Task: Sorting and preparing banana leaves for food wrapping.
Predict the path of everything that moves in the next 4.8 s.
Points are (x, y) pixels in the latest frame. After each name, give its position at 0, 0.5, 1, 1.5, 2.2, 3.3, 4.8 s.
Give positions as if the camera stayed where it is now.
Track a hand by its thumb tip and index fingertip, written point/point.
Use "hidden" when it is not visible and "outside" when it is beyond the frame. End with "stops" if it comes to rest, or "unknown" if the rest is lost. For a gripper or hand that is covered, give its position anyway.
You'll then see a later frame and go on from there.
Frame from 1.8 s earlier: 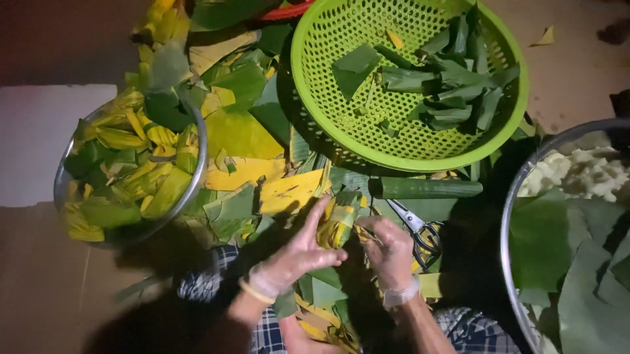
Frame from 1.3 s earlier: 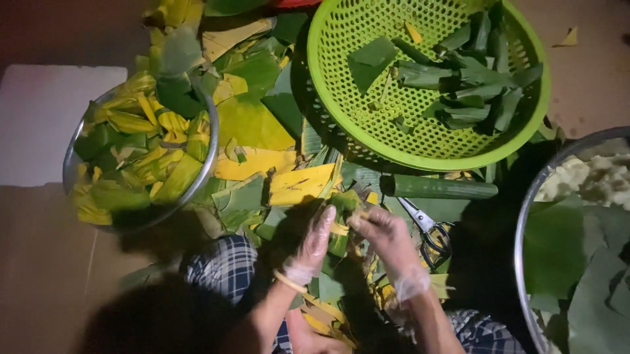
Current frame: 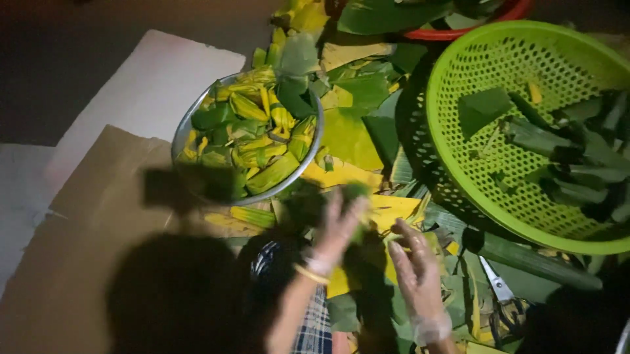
small tied banana leaf bundle: (354, 197) (314, 162) (285, 136) stops
dark green banana leaf wrap: hidden hidden hidden (459, 164) (463, 326) (410, 275) (416, 274)
long rolled banana leaf: (532, 261) (532, 261) (512, 261) (516, 265) (512, 281) stops
green and brown striped banana leaf: hidden hidden hidden (460, 178) (403, 155) stops
left hand: (361, 195)/(359, 185) (311, 117)/(290, 98) (459, 234)/(453, 227) (411, 152)/(418, 135) (491, 322)/(528, 309) (406, 229)/(406, 219) (372, 259)/(381, 255)
right hand: (395, 246)/(398, 222) (490, 297)/(497, 279) (534, 286)/(535, 275) (503, 291)/(505, 275) (497, 312)/(492, 316) (473, 287)/(471, 283) outside

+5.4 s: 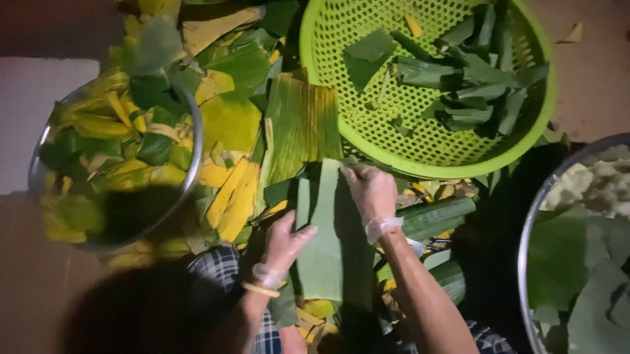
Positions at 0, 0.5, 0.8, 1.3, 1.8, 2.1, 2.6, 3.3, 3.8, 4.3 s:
dark green banana leaf wrap: (333, 236) (322, 233) (319, 221) (312, 217) (310, 229) (277, 225) (260, 220) (250, 206) (276, 225) (298, 211)
left hand: (318, 228)/(300, 215) (298, 224)/(281, 218) (296, 223)/(291, 218) (300, 218)/(298, 203) (306, 228)/(309, 217) (278, 231)/(284, 223) (258, 227)/(276, 212) (274, 195)/(271, 202) (294, 221)/(311, 219) (312, 238)/(306, 229)
right hand: (342, 172)/(348, 169) (472, 116)/(460, 105) (475, 126)/(469, 119) (328, 217)/(336, 199) (317, 239)/(316, 223) (307, 253)/(316, 233) (296, 265)/(289, 234) (312, 261)/(307, 244) (334, 252)/(328, 239) (321, 256)/(327, 235)

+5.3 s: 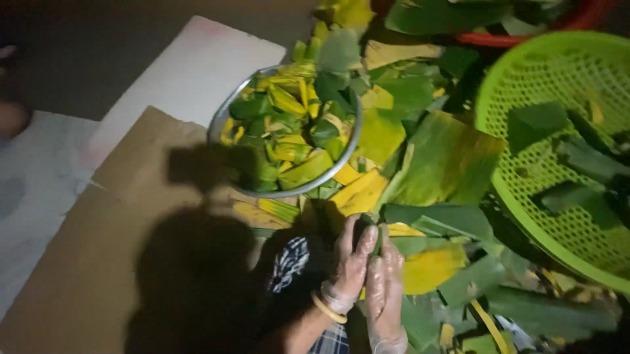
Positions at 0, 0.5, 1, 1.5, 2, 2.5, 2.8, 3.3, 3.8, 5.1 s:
dark green banana leaf wrap: (368, 234) (330, 170) (298, 117) stops
banana leaf sheet with yellow corner: hidden hidden hidden hidden hidden hidden hidden (491, 229) (453, 300) (427, 263)
pale green banana leaf square: hidden hidden hidden outside (497, 271) (473, 284) (481, 284) (505, 294) hidden hidden
left hand: (371, 227)/(371, 217) (319, 102)/(314, 92) (468, 231)/(468, 238) (514, 230)/(524, 228) (435, 298)/(441, 255) (386, 263)/(380, 234) (404, 228)/(403, 202) (445, 252)/(448, 251) (456, 270)/(481, 258) (393, 247)/(378, 237)
right hand: (376, 265)/(385, 230) (435, 290)/(441, 261) (506, 318)/(504, 308) (544, 313)/(534, 305) (539, 314)/(518, 299) (428, 329)/(440, 300) (436, 319)/(442, 304) (510, 316)/(487, 312) (516, 317)/(516, 294) (546, 325)/(546, 318)

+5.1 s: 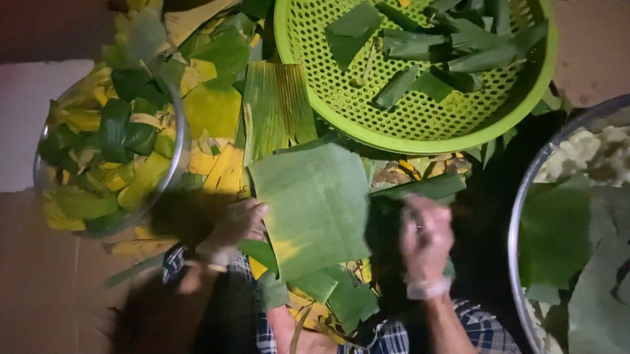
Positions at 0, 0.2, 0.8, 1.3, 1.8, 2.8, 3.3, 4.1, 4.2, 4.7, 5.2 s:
banana leaf sheet with yellow corner: (313, 208) (325, 206) (336, 209) (330, 210) (324, 232) (303, 216) (317, 206) (338, 213) (340, 215) (336, 211) (326, 189)
green banana leaf strip: (313, 285) (313, 285) (313, 285) (309, 269) (476, 197) hidden hidden hidden hidden hidden hidden
small curled banana leaf piece: (395, 88) (395, 88) (395, 88) (395, 88) (395, 88) (395, 88) (395, 83) (304, 202) (298, 202) hidden hidden
left hand: (273, 210)/(266, 206) (286, 237)/(286, 227) (271, 229)/(272, 225) (282, 252)/(284, 253) (286, 220)/(281, 197) (273, 207)/(267, 196) (267, 201)/(258, 192) (279, 208)/(266, 195) (282, 207)/(269, 193) (285, 209)/(275, 194) (280, 231)/(292, 211)
right hand: (406, 214)/(403, 208) (338, 251)/(332, 229) (338, 248)/(337, 243) (328, 292)/(329, 286) (429, 247)/(433, 241) (319, 180)/(300, 173) (400, 97)/(379, 86) (294, 205)/(321, 198) (284, 209)/(311, 195) (289, 210)/(296, 207) (284, 231)/(285, 207)

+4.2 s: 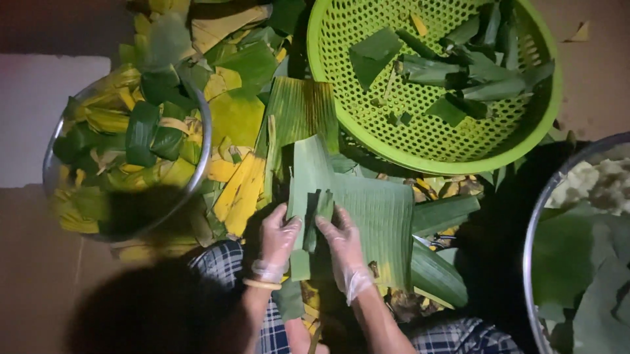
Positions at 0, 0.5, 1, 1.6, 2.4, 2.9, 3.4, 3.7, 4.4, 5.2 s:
banana leaf sheet with yellow corner: (362, 226) (358, 222) (347, 200) (334, 202) (221, 199) (288, 209) (285, 206) (289, 208) (273, 205) (304, 196)
left hand: (306, 216)/(291, 201) (309, 218)/(296, 202) (297, 239)/(311, 220) (310, 228)/(296, 209) (272, 230)/(262, 193) (279, 235)/(295, 205) (280, 237)/(298, 206) (299, 233)/(301, 203) (300, 202)/(305, 200) (329, 211)/(332, 206)
right hand: (313, 218)/(334, 205) (314, 219)/(320, 216) (310, 239)/(312, 216) (302, 243)/(306, 218) (334, 225)/(347, 215) (374, 229)/(385, 220) (318, 240)/(321, 233) (313, 250)/(326, 220) (322, 255)/(325, 235) (341, 264)/(341, 244)

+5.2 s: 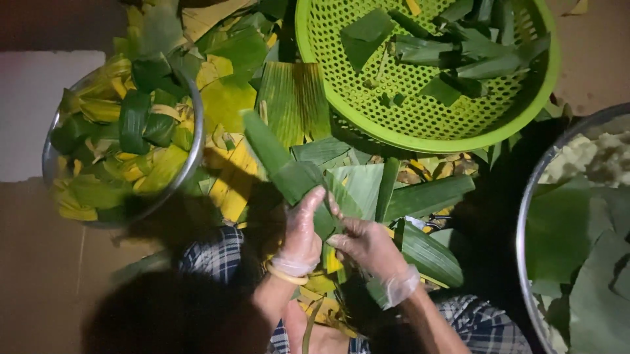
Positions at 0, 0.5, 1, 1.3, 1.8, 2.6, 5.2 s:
banana leaf sheet with yellow corner: (293, 179) (279, 197) (299, 186) (331, 232) (330, 254) (312, 229) hidden
left hand: (317, 191)/(321, 188) (273, 194)/(315, 170) (336, 210)/(294, 217) (338, 250)/(323, 220) (336, 238)/(334, 226) (305, 207)/(309, 192) (24, 190)/(22, 180)
right hand: (331, 244)/(331, 226) (338, 225)/(338, 202) (324, 238)/(330, 217) (352, 246)/(323, 224) (370, 243)/(342, 224) (319, 255)/(319, 222) unknown

